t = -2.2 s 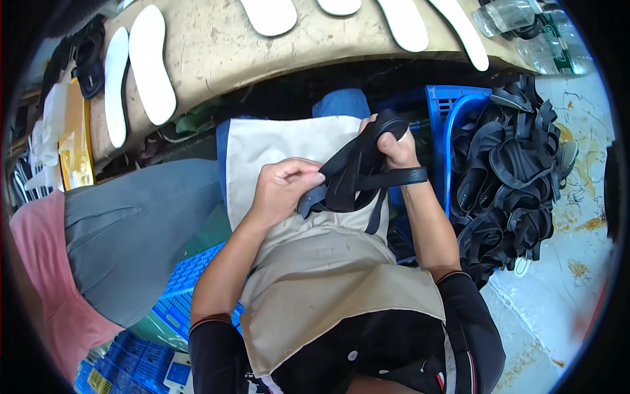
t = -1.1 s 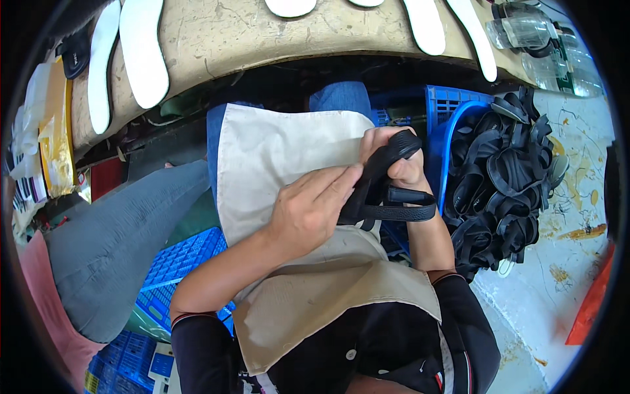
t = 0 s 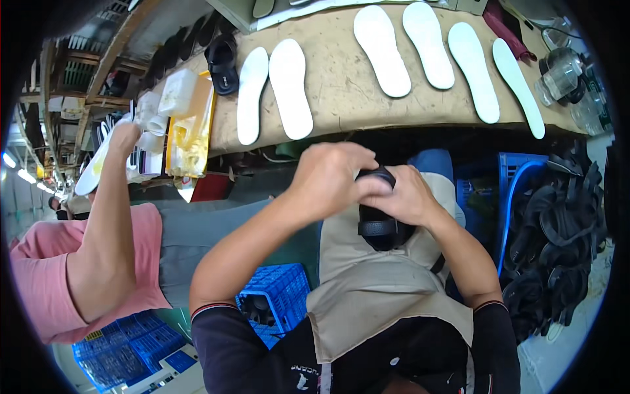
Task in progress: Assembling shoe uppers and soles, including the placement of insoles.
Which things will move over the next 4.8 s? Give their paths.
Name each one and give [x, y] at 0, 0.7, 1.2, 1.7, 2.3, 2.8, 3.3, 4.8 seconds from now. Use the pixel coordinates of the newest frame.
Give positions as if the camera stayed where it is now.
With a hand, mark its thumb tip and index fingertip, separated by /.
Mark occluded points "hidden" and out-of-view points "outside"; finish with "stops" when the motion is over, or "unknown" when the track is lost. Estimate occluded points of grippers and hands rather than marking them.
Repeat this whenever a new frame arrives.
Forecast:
black cross-strap sandal: [380, 209] [374, 185] [382, 190] [373, 187] [368, 194] [350, 208] [346, 223] [388, 203]
left hand: [372, 170]/[365, 164] [343, 169]/[341, 150] [360, 147]/[361, 143] [359, 138]/[368, 144] [346, 154]/[353, 156] [300, 164]/[326, 165] [272, 203]/[316, 196] [386, 152]/[389, 170]
right hand: [359, 196]/[374, 192] [380, 170]/[376, 149] [400, 137]/[400, 139] [388, 134]/[393, 152] [354, 134]/[373, 160] [340, 158]/[358, 177] [351, 198]/[363, 215] [388, 183]/[382, 188]

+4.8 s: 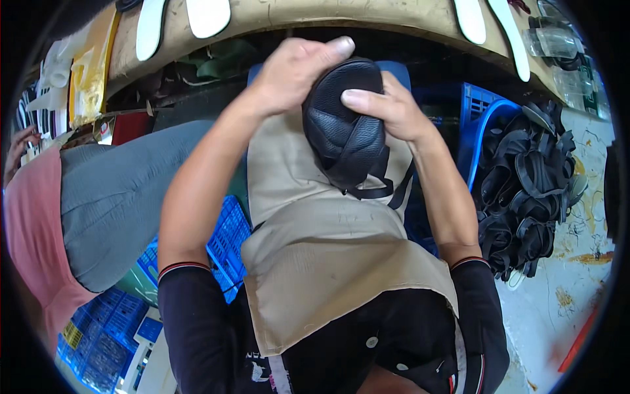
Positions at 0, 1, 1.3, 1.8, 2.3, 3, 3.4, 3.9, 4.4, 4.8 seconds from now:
black cross-strap sandal: [346, 126] [379, 124] [384, 134] [388, 145] [393, 149] [349, 139] [369, 126] [373, 125] [341, 116] [337, 116]
left hand: [347, 53]/[347, 79] [365, 70]/[371, 78] [367, 89]/[374, 97] [358, 132]/[361, 129] [368, 131]/[370, 132] [367, 110]/[370, 114] [334, 112]/[342, 127] [348, 113]/[357, 113] [330, 28]/[332, 55] [317, 25]/[317, 51]
right hand: [347, 97]/[337, 105] [398, 88]/[380, 86] [407, 95]/[390, 94] [419, 109]/[403, 110] [417, 114]/[400, 115] [350, 117]/[340, 104] [378, 92]/[366, 95] [383, 91]/[372, 90] [335, 82]/[331, 95] [336, 77]/[340, 90]

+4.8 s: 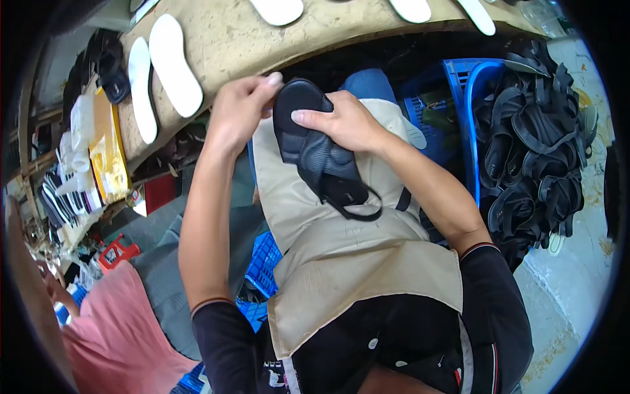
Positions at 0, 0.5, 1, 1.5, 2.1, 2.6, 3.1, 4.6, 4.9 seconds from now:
black cross-strap sandal: [315, 146] [306, 131] [295, 135] [294, 164] [247, 97] [306, 167] [333, 157] [246, 139] [274, 150]
left hand: [266, 74]/[279, 94] [253, 102]/[281, 92] [239, 115]/[268, 105] [254, 134]/[291, 126] [177, 140]/[186, 119] [217, 113]/[243, 100] [292, 126]/[299, 125] [224, 177]/[253, 137] [263, 170]/[302, 152]
right hand: [302, 112]/[313, 120] [325, 56]/[304, 68] [330, 155]/[326, 123] [306, 147]/[280, 138] [404, 77]/[358, 82] [265, 92]/[294, 115] [325, 130]/[340, 141] [326, 252]/[322, 223] [331, 167]/[327, 39]

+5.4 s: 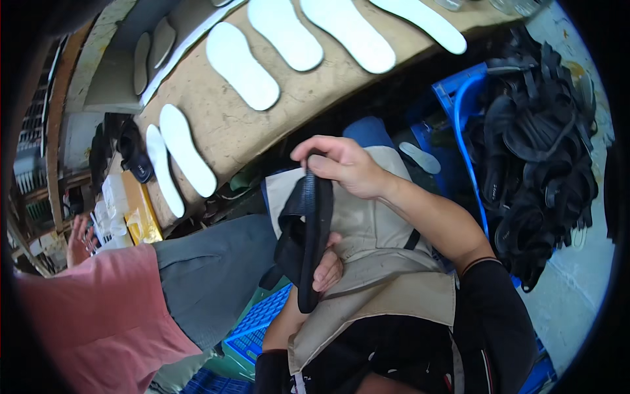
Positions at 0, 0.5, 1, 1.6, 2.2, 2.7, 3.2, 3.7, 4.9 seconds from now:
black cross-strap sandal: [307, 231] [223, 155] [123, 125] [118, 127] stops
black sandal upper with white insole: hidden hidden hidden hidden hidden [344, 89] [349, 197] [355, 206] [361, 196]
left hand: [302, 237]/[341, 235] [235, 213]/[247, 199] [116, 151]/[123, 146] [131, 124]/[120, 122] unknown
right hand: [308, 167]/[295, 159] [351, 99]/[333, 67] [362, 107]/[348, 98] unknown

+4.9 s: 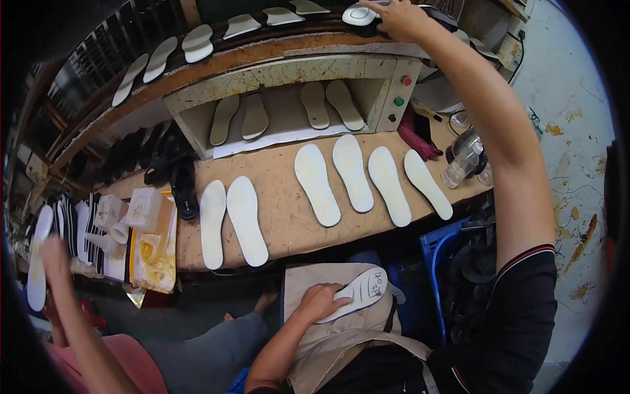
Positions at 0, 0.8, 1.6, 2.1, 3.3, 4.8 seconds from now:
black sandal upper with white insole: [351, 295] [354, 291] [375, 299] [363, 310] [301, 293] [338, 274]
bunch of sandal uppers with white insoles: [394, 18] [461, 75] [526, 248] [524, 257] stops
black outsole with pale inner face: [254, 116] [254, 116] [254, 116] [254, 116] [401, 259] [353, 291]
left hand: [348, 300]/[340, 289] [360, 294]/[358, 276] [375, 299]/[391, 287] [369, 314]/[379, 297] [283, 286]/[282, 277] [313, 273]/[329, 269]
right hand: [388, 1]/outside [529, 50]/[514, 41] [511, 274]/[523, 255] [438, 229]/[438, 210] [428, 242]/[413, 227] [364, 295]/[363, 292]

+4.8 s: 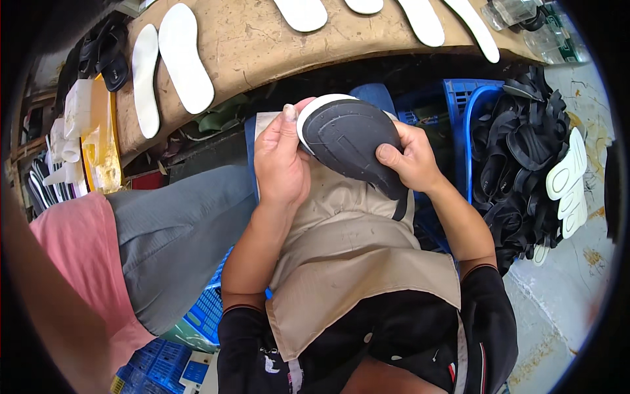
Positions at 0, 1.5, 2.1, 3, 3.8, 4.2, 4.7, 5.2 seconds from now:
black sandal upper with white insole: [330, 113] [354, 170] [355, 95] [299, 155] [302, 174] [308, 149] [335, 148] [356, 94]
black outsole with pale inner face: [354, 143] [355, 192] [407, 121] [326, 147] [330, 168] [333, 145] [356, 150] [373, 106]
left hand: [283, 111]/[312, 103] [326, 209]/[350, 161] [289, 166]/[294, 129] [256, 111]/[276, 107] [250, 124]/[276, 126] [303, 135]/[315, 137] [326, 151]/[323, 132] [337, 122]/[316, 76]
right hand: [373, 151]/[371, 146] [364, 195]/[381, 192] [425, 122]/[393, 101] [334, 152]/[323, 105] [338, 169]/[329, 118] [339, 142]/[333, 100] [355, 152]/[358, 107] [369, 137]/[399, 83]

